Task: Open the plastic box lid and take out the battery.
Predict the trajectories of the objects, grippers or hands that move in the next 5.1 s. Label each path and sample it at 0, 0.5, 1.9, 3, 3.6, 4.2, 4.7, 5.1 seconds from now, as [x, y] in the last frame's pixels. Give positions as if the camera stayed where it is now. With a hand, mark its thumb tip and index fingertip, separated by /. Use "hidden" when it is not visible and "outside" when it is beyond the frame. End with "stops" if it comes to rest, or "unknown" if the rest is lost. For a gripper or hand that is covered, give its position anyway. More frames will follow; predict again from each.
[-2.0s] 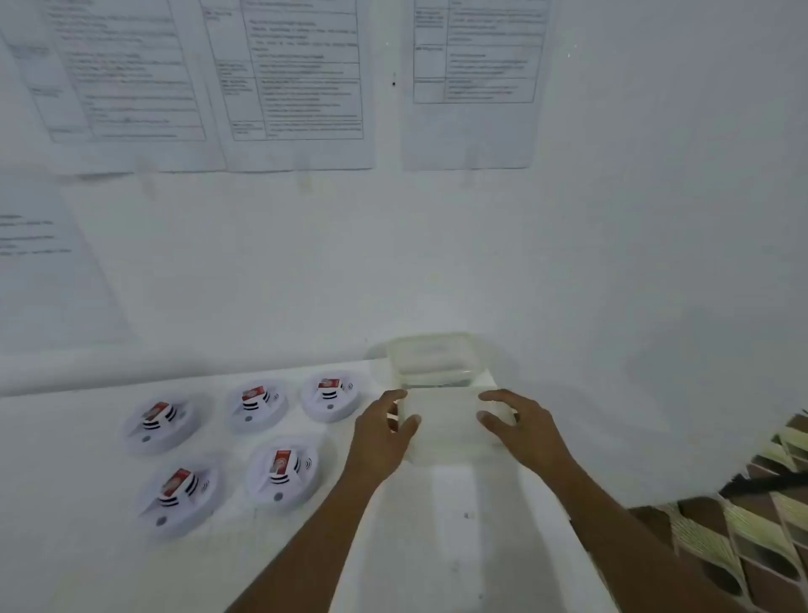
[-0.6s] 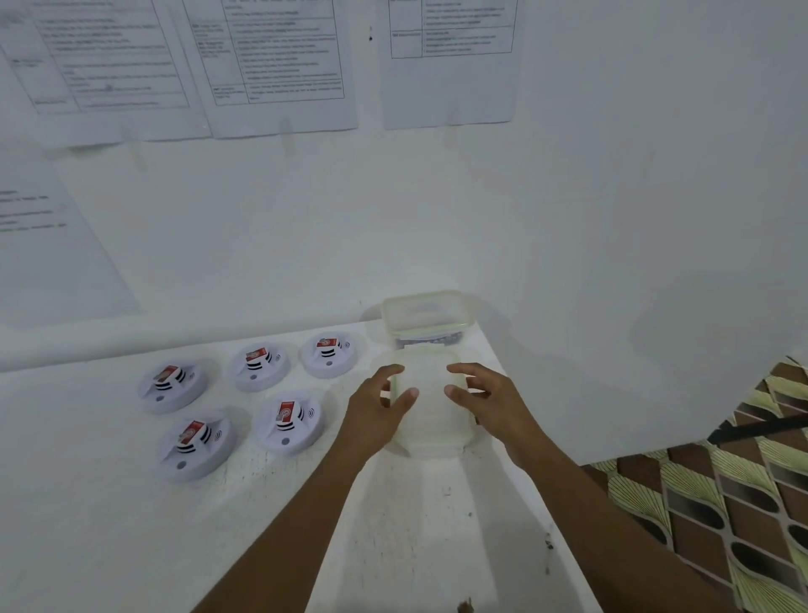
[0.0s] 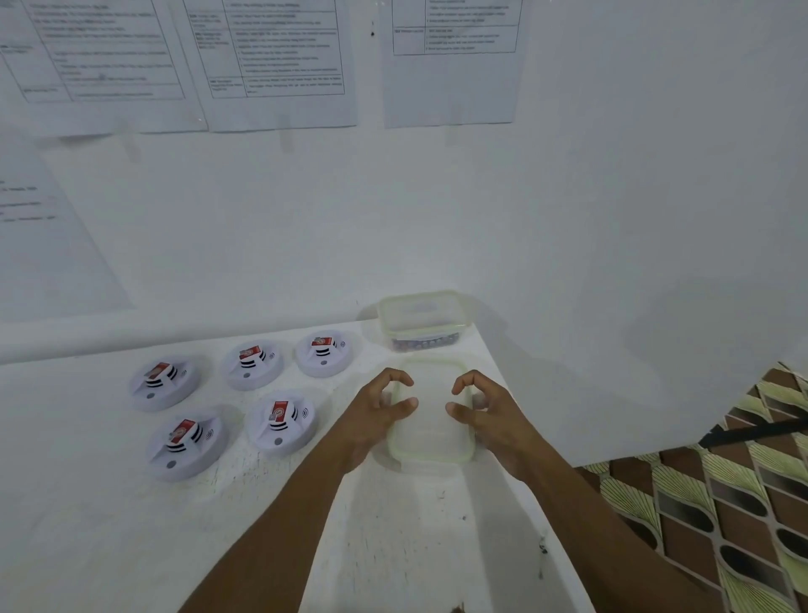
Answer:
green-rimmed clear lid: [431, 409] [422, 400] [422, 349] [491, 390] [465, 409] [448, 419] stops
clear plastic box: [431, 423] [421, 417] [420, 413] [426, 401] [411, 372] [444, 409] [448, 391] [443, 387]
left hand: [420, 398]/[416, 386] [385, 401]/[352, 378] [347, 355]/[344, 328] [417, 444]/[392, 362] [397, 407]/[363, 334] [433, 440]/[391, 371] [434, 411]/[396, 361] [399, 316]/[380, 305]
right hand: [449, 402]/[454, 397] [455, 424]/[453, 413] [500, 332]/[489, 328] [543, 384]/[544, 372] [511, 405]/[515, 384] [503, 401]/[500, 386] [500, 372]/[495, 366] [466, 307]/[466, 305]

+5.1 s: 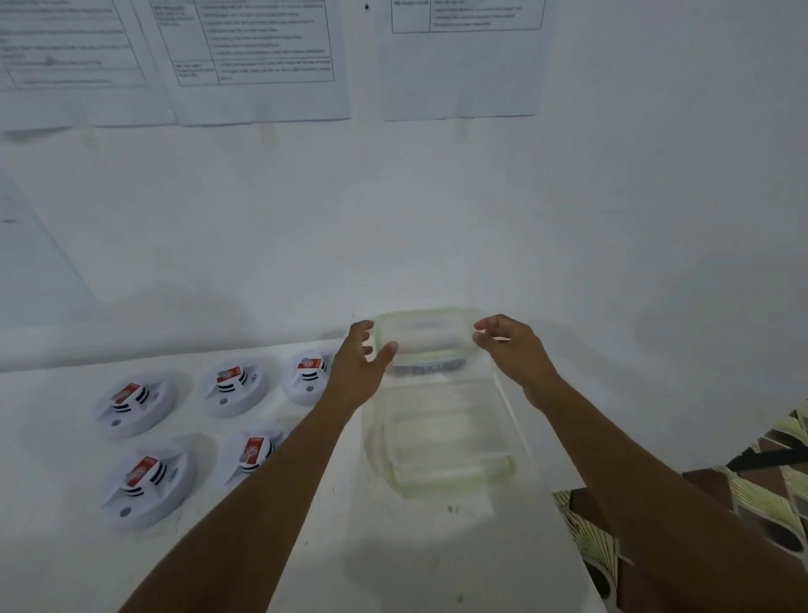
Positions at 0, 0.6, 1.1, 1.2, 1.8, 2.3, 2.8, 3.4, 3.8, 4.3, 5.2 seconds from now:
green-rimmed clear lid: [425, 332] [424, 331] [417, 337] [417, 338] [418, 338] [418, 342] [416, 335] [428, 316] [435, 351] [499, 328] [441, 358]
left hand: [395, 340]/[375, 325] [403, 341]/[391, 316] [416, 346]/[391, 318] [412, 332]/[394, 313] [417, 327]/[408, 311] [394, 342]/[368, 318] [371, 333]/[349, 318] [345, 300]/[351, 296] [384, 331]/[382, 322] [411, 368]/[390, 317] [426, 364]/[392, 307]
right hand: [473, 332]/[473, 329] [455, 330]/[459, 325] [431, 336]/[437, 313] [431, 338]/[434, 316] [431, 340]/[432, 302] [442, 337]/[463, 328] [461, 326]/[470, 303] [492, 293]/[487, 294] [484, 359]/[480, 337] [547, 336]/[543, 314] [494, 341]/[487, 332]

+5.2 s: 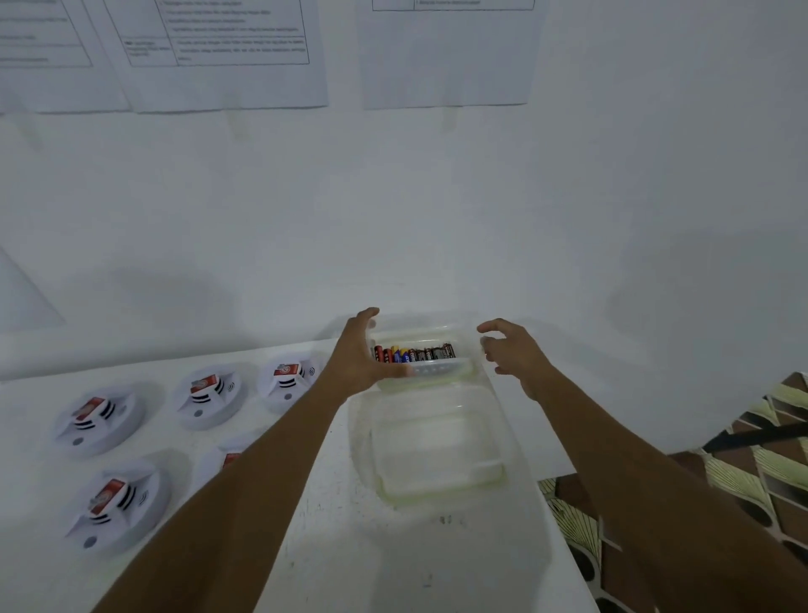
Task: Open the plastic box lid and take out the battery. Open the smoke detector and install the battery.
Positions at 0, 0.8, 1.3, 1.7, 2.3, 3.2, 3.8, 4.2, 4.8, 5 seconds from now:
green-rimmed clear lid: [437, 456] [437, 456] [437, 456] [437, 439] [431, 430] stops
clear plastic box: [433, 434] [433, 434] [433, 434] [434, 424] [427, 414] stops
left hand: [414, 367]/[378, 307] [398, 356]/[360, 321] [397, 449]/[383, 409] [396, 437]/[374, 392] [376, 427]/[348, 379] [214, 487]/[230, 468] [150, 457]/[198, 431] [157, 469]/[217, 445] [171, 456]/[224, 429] [158, 442]/[213, 414]
right hand: [484, 341]/[477, 332] [464, 340]/[465, 324] [489, 427]/[487, 407] [488, 422]/[484, 396] [469, 408]/[467, 384] [257, 492]/[248, 453] [233, 496]/[257, 472] [209, 501]/[230, 449] [175, 499]/[223, 428] [170, 510]/[217, 434]

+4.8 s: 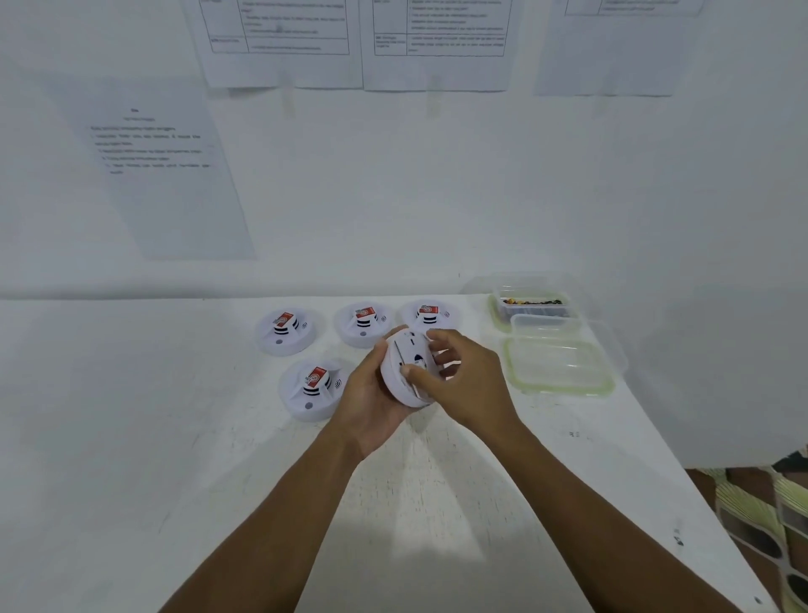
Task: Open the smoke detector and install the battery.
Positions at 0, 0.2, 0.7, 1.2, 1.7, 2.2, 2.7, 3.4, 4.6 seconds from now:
white round smoke detector: [410, 368] [407, 364] [405, 354] [413, 358] [415, 356] [413, 354] [410, 359] [405, 361] [391, 359]
left hand: [389, 342]/[413, 334] [383, 330]/[410, 320] [381, 329]/[402, 312] [409, 370]/[410, 322] [429, 396]/[412, 325] [429, 389]/[407, 330] [429, 395]/[406, 332] [423, 397]/[404, 334] [409, 398]/[388, 328]
right hand: [404, 367]/[425, 328] [399, 374]/[422, 331] [396, 359]/[424, 319] [402, 368]/[428, 327] [400, 367]/[427, 326] [399, 363]/[426, 321] [396, 373]/[421, 330] [391, 384]/[411, 341] [436, 356]/[434, 321]

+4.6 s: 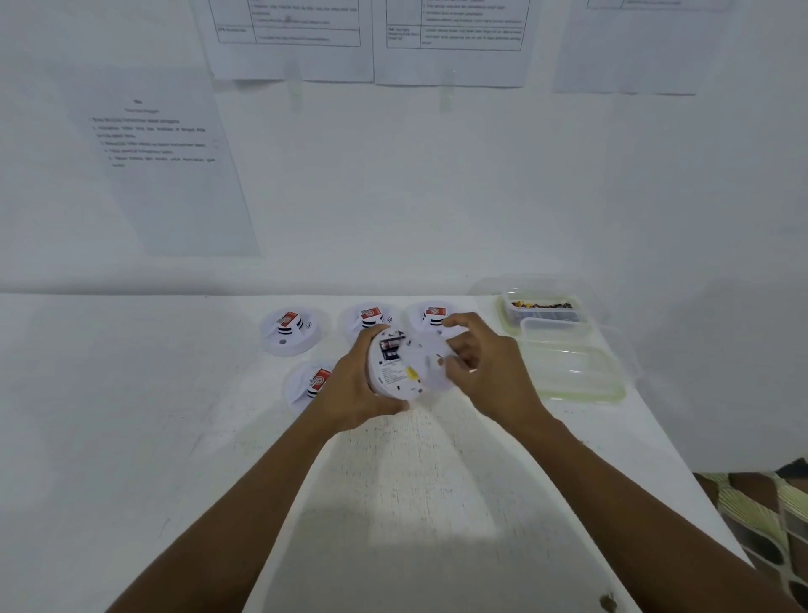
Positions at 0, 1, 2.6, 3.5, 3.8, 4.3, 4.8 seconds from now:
white round smoke detector: [398, 363] [448, 354] [486, 359] [486, 352] stops
white mounting plate: [437, 359] [458, 388] stops
black AA battery: [391, 343] [444, 334] [500, 336] [549, 359] [535, 363] stops
blue and red AA battery: [391, 355] [449, 344] hidden [489, 341] stops
left hand: [416, 404]/[395, 331] [456, 402]/[442, 322] [482, 356]/[460, 331] [497, 397]/[477, 321] [499, 399]/[483, 322] [508, 393]/[485, 320] [506, 386]/[481, 323]
right hand: [444, 361]/[443, 325] [527, 368]/[530, 350] [489, 339]/[517, 315] [549, 346]/[551, 334] [562, 346]/[548, 341] [525, 340]/[517, 334] [512, 335]/[503, 336]

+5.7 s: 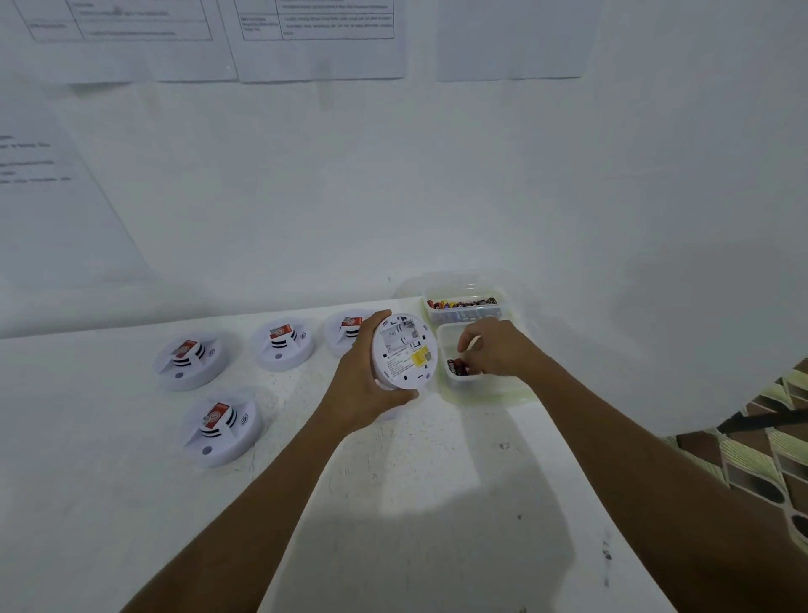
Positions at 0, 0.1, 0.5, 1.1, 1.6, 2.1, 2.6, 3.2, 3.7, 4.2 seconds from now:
white round smoke detector: [404, 350] [405, 347] [400, 332] [396, 325] [394, 324] [388, 316] [382, 316] [385, 325] [385, 324] [377, 341]
red AA battery: hidden hidden hidden [432, 305] [434, 279] [388, 309] [379, 307] [383, 316] [383, 315] [368, 335]
dark red AA battery: hidden hidden hidden hidden hidden hidden [429, 302] [430, 292] [432, 284] [366, 320]
left hand: [419, 395]/[389, 322] [419, 390]/[389, 318] [417, 368]/[388, 302] [414, 361]/[387, 299] [411, 362]/[382, 296] [413, 329]/[381, 298] [397, 356]/[372, 291] [402, 358]/[379, 301] [400, 362]/[379, 300] [400, 373]/[374, 315]
right hand: [466, 357]/[464, 356] [474, 354]/[465, 354] [449, 291]/[442, 292] [436, 310]/[435, 308] [443, 262]/[446, 265] [406, 308]/[403, 297] [437, 276]/[429, 276] [434, 311]/[433, 307] [434, 273]/[433, 268] [371, 325]/[368, 318]

